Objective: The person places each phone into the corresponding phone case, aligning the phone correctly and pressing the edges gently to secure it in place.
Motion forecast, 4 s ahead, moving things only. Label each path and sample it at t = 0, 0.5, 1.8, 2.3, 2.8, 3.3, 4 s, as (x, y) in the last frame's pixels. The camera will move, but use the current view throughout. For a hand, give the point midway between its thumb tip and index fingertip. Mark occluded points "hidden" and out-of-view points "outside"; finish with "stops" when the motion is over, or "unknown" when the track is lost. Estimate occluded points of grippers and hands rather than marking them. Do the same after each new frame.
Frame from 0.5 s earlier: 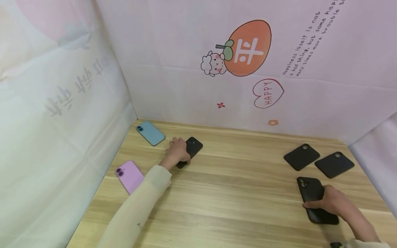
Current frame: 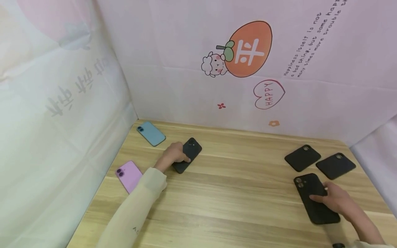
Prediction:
black phone: (187, 155) (186, 151) (203, 160) (210, 162) (209, 166) (216, 179) (217, 181)
black phone case: (316, 198) hidden (258, 156) (234, 151) (223, 151) (220, 152) (218, 153)
left hand: (190, 155) (189, 147) (209, 152) (218, 153) (223, 154) stops

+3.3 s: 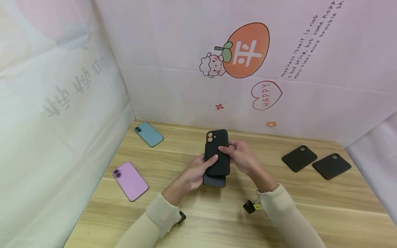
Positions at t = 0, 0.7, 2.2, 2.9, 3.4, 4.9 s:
black phone: (214, 180) (215, 181) (217, 186) (216, 169) stops
black phone case: (218, 152) (216, 154) (218, 160) (216, 164) (216, 167) (216, 170)

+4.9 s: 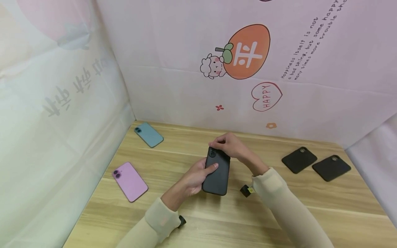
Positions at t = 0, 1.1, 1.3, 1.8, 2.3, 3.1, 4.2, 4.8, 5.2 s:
black phone: (216, 171) (213, 166) (212, 166) (213, 166) (214, 167) (216, 168) (213, 163) (212, 163) (215, 166)
black phone case: (216, 171) (213, 166) (212, 166) (213, 166) (214, 167) (216, 168) (213, 163) (212, 163) (215, 166)
left hand: (223, 162) (219, 157) (218, 157) (219, 157) (220, 158) (219, 158) (214, 153) (213, 154) (216, 157)
right hand: (214, 147) (220, 145) (222, 146) (223, 148) (224, 148) (227, 148) (224, 155) (224, 161) (226, 162)

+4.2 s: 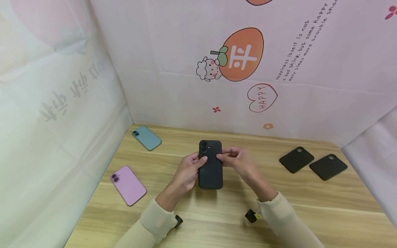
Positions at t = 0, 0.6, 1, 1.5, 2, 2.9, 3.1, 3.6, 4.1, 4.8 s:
black phone: (210, 165) (210, 164) (213, 167) (210, 165) (208, 163) (214, 177) (216, 177) (218, 173) (213, 162) (210, 161)
black phone case: (210, 165) (210, 164) (213, 167) (210, 165) (208, 163) (214, 177) (216, 177) (218, 173) (213, 162) (210, 161)
left hand: (211, 154) (211, 155) (213, 158) (211, 156) (208, 155) (211, 161) (213, 164) (212, 161) (206, 152) (202, 152)
right hand: (222, 156) (221, 162) (223, 163) (222, 164) (221, 167) (227, 178) (230, 179) (229, 169) (231, 156) (230, 157)

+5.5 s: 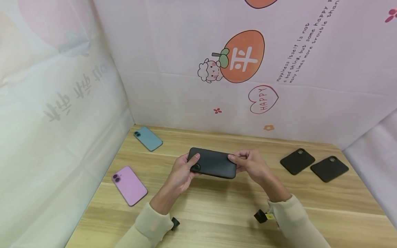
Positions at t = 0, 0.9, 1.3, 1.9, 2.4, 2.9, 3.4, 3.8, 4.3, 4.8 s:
black phone: (212, 163) (210, 161) (210, 160) (209, 161) (209, 162) (211, 166) (215, 178) (217, 179) (226, 179) (230, 194)
black phone case: (212, 163) (210, 161) (210, 160) (209, 161) (209, 162) (211, 166) (215, 178) (217, 179) (226, 179) (230, 194)
left hand: (204, 153) (202, 151) (202, 151) (201, 151) (201, 152) (204, 155) (212, 165) (213, 164) (220, 174) (226, 185)
right hand: (232, 160) (229, 165) (228, 172) (228, 174) (227, 176) (230, 174) (227, 177) (228, 179) (237, 184) (244, 198)

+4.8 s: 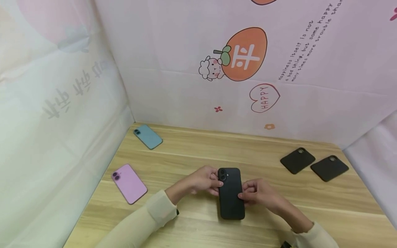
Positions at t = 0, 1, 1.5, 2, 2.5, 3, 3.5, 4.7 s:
black phone: (231, 193) (227, 200) stops
black phone case: (231, 193) (227, 200) stops
pink phone: (130, 184) (130, 184) (130, 184) (130, 184) (130, 184) (130, 184) (130, 184) (138, 181)
black phone case: (298, 161) (298, 161) (298, 161) (298, 161) (298, 161) (298, 161) (297, 161) (291, 154)
left hand: (227, 184) (224, 191) (221, 191) (220, 189) (207, 183) (154, 178) (127, 181) (143, 180)
right hand: (244, 197) (240, 200) (238, 198) (237, 197) (260, 175) (299, 164) (300, 168) (297, 160)

